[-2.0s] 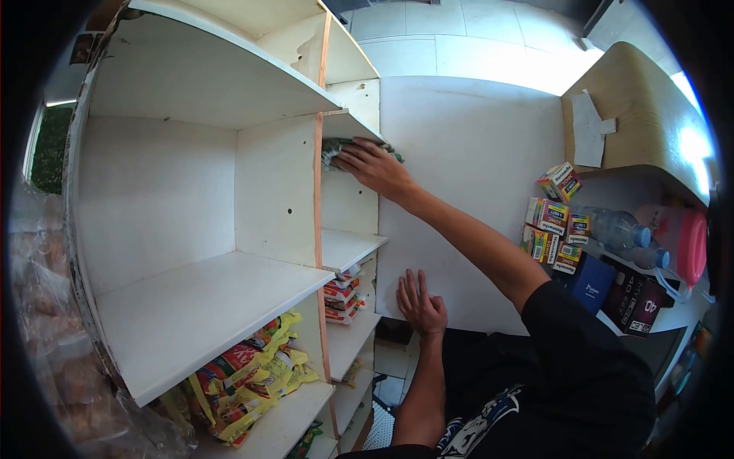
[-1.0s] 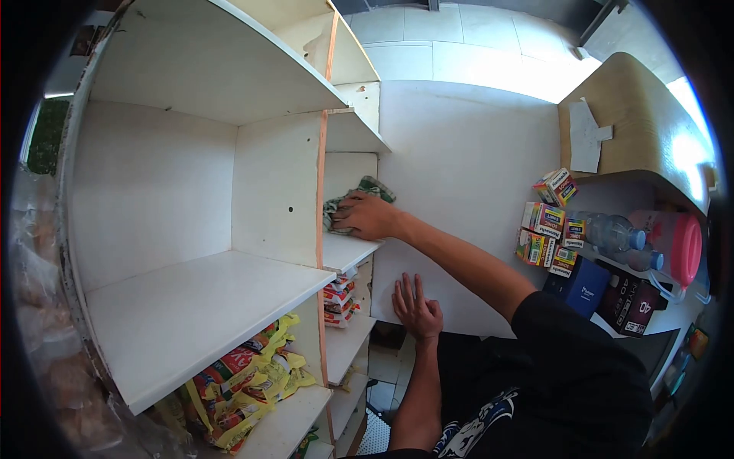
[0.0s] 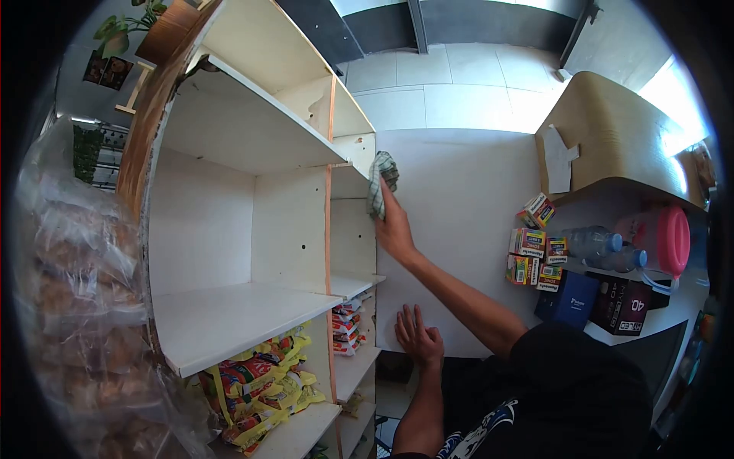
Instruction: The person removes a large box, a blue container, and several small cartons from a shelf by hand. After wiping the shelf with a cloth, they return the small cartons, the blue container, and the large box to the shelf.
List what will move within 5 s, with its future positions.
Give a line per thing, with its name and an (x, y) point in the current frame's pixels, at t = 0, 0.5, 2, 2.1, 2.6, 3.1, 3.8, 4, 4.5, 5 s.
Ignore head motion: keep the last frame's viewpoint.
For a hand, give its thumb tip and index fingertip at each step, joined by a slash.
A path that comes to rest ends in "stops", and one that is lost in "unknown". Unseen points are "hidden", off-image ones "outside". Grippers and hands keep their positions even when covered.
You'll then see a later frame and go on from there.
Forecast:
green checked cloth: (382, 181) (313, 132) (315, 48) (328, 63) (375, 127) (336, 149) (390, 180) (392, 202) (339, 229) (346, 262)
right hand: (379, 215)/(381, 175) (320, 184)/(311, 103) (334, 87)/(319, 41) (344, 98)/(332, 52) (380, 148)/(373, 131) (344, 159)/(334, 155) (401, 190)/(395, 184) (399, 216)/(392, 204) (345, 245)/(326, 233) (360, 275)/(348, 264)

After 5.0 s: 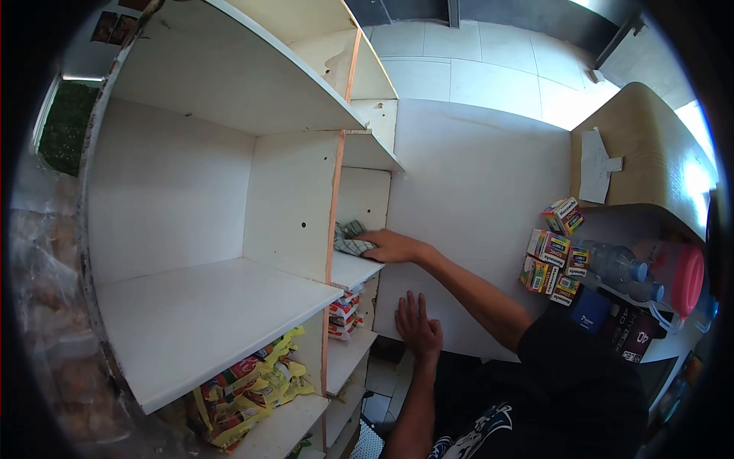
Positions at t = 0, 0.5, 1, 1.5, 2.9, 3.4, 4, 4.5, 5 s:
green checked cloth: (351, 239) (333, 196) (264, 208) (269, 132) (238, 229) (173, 309) (375, 238) (336, 256) (342, 213)
right hand: (365, 255)/(353, 240) (356, 242)/(324, 201) (283, 226)/(265, 227) (294, 159)/(265, 145) (280, 238)/(246, 243) (246, 344)/(150, 294) (401, 241)/(395, 223) (330, 265)/(323, 265) (358, 219)/(343, 206)

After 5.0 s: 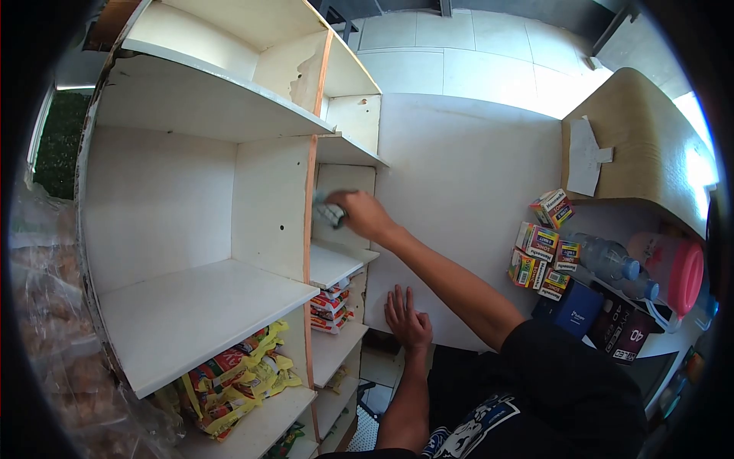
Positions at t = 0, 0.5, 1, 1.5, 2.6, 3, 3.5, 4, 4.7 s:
green checked cloth: (327, 211) (327, 215) (322, 173) (324, 174) (424, 248) (468, 141) (402, 230) (418, 359) (579, 370)
right hand: (342, 216)/(327, 204) (338, 223)/(322, 204) (314, 201)/(296, 189) (346, 180)/(335, 169) (438, 284)/(425, 261) (452, 175)/(460, 144) (417, 262)/(398, 239) (419, 359)/(408, 343) (592, 372)/(592, 359)

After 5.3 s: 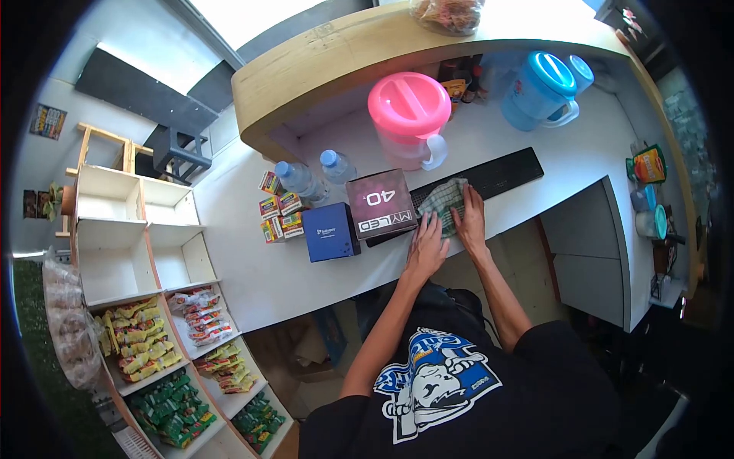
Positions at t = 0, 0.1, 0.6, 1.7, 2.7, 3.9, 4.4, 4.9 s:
large purple LED bulb box: (381, 204) (381, 204) (381, 204) (213, 268) (179, 259) stops
pair of small colourful cartons: (282, 227) (282, 227) (282, 227) (282, 227) (282, 227) (282, 227) (272, 236) (219, 239)
left hand: (445, 243)/(438, 216) (442, 249)/(436, 225) (371, 257)/(346, 239) (219, 308)/(206, 300) (173, 276)/(177, 284) (265, 251)/(264, 243) (266, 248)/(265, 243) (226, 258)/(223, 254)
right hand: (456, 206)/(466, 185) (453, 209)/(463, 188) (412, 244)/(425, 203) (231, 264)/(223, 236) (163, 257)/(175, 246) (285, 249)/(293, 226) (278, 250)/(289, 227) (231, 238)/(237, 221)

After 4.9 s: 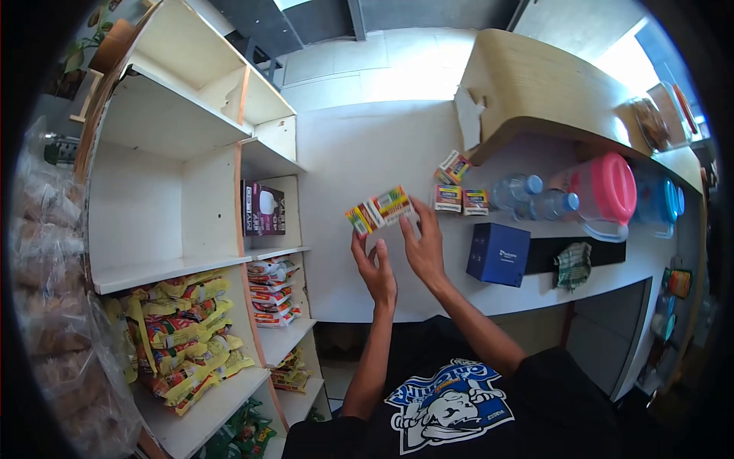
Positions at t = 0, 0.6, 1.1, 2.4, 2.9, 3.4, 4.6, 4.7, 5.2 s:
pair of small colourful cartons: (380, 211) (285, 114) (263, 135) (251, 137) stops
pair of small colourful cartons: (461, 201) (461, 201) (461, 201) (461, 201) (461, 201) (431, 204) (274, 128) stops
left hand: (379, 241)/(357, 228) (308, 132)/(283, 140) (282, 145)/(275, 161) (406, 246)/(404, 234) (432, 207)/(424, 195) (406, 222)/(400, 208) (287, 142)/(277, 158) (283, 143)/(279, 152) (283, 139)/(293, 130)
right hand: (402, 218)/(412, 198) (298, 104)/(303, 101) (259, 129)/(265, 127) (417, 248)/(419, 225) (461, 225)/(498, 207) (447, 221)/(456, 206) (273, 125)/(276, 122) (269, 129)/(273, 125) (269, 135)/(277, 126)

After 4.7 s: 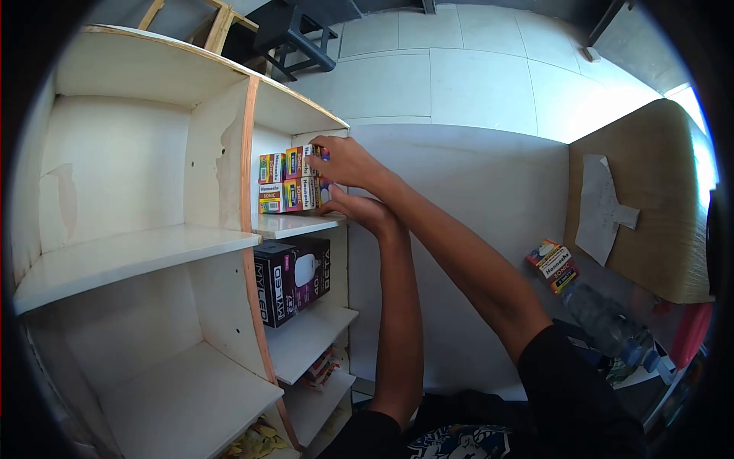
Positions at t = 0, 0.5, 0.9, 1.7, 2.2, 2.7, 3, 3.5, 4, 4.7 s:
pair of small colourful cartons: (303, 178) (300, 185) (307, 201) stops
small colourful carton: (553, 264) (553, 264) (553, 264) (553, 263) (516, 249) (320, 147) (271, 163) hidden hidden hidden
left hand: (327, 189)/(324, 187) (327, 187)/(343, 165) (440, 291)/(426, 264) (549, 308)/(542, 277) (519, 308)/(505, 268) (362, 196)/(319, 179) (273, 177)/(260, 185) (249, 188)/(262, 176) (428, 299)/(412, 254) (527, 407)/(535, 376)
right hand: (306, 160)/(314, 148) (307, 171)/(320, 150) (431, 252)/(435, 235) (563, 289)/(581, 268) (527, 271)/(540, 252) (339, 148)/(332, 130) (268, 153)/(264, 142) (250, 197)/(249, 197) (401, 284)/(398, 243) (555, 412)/(557, 399)

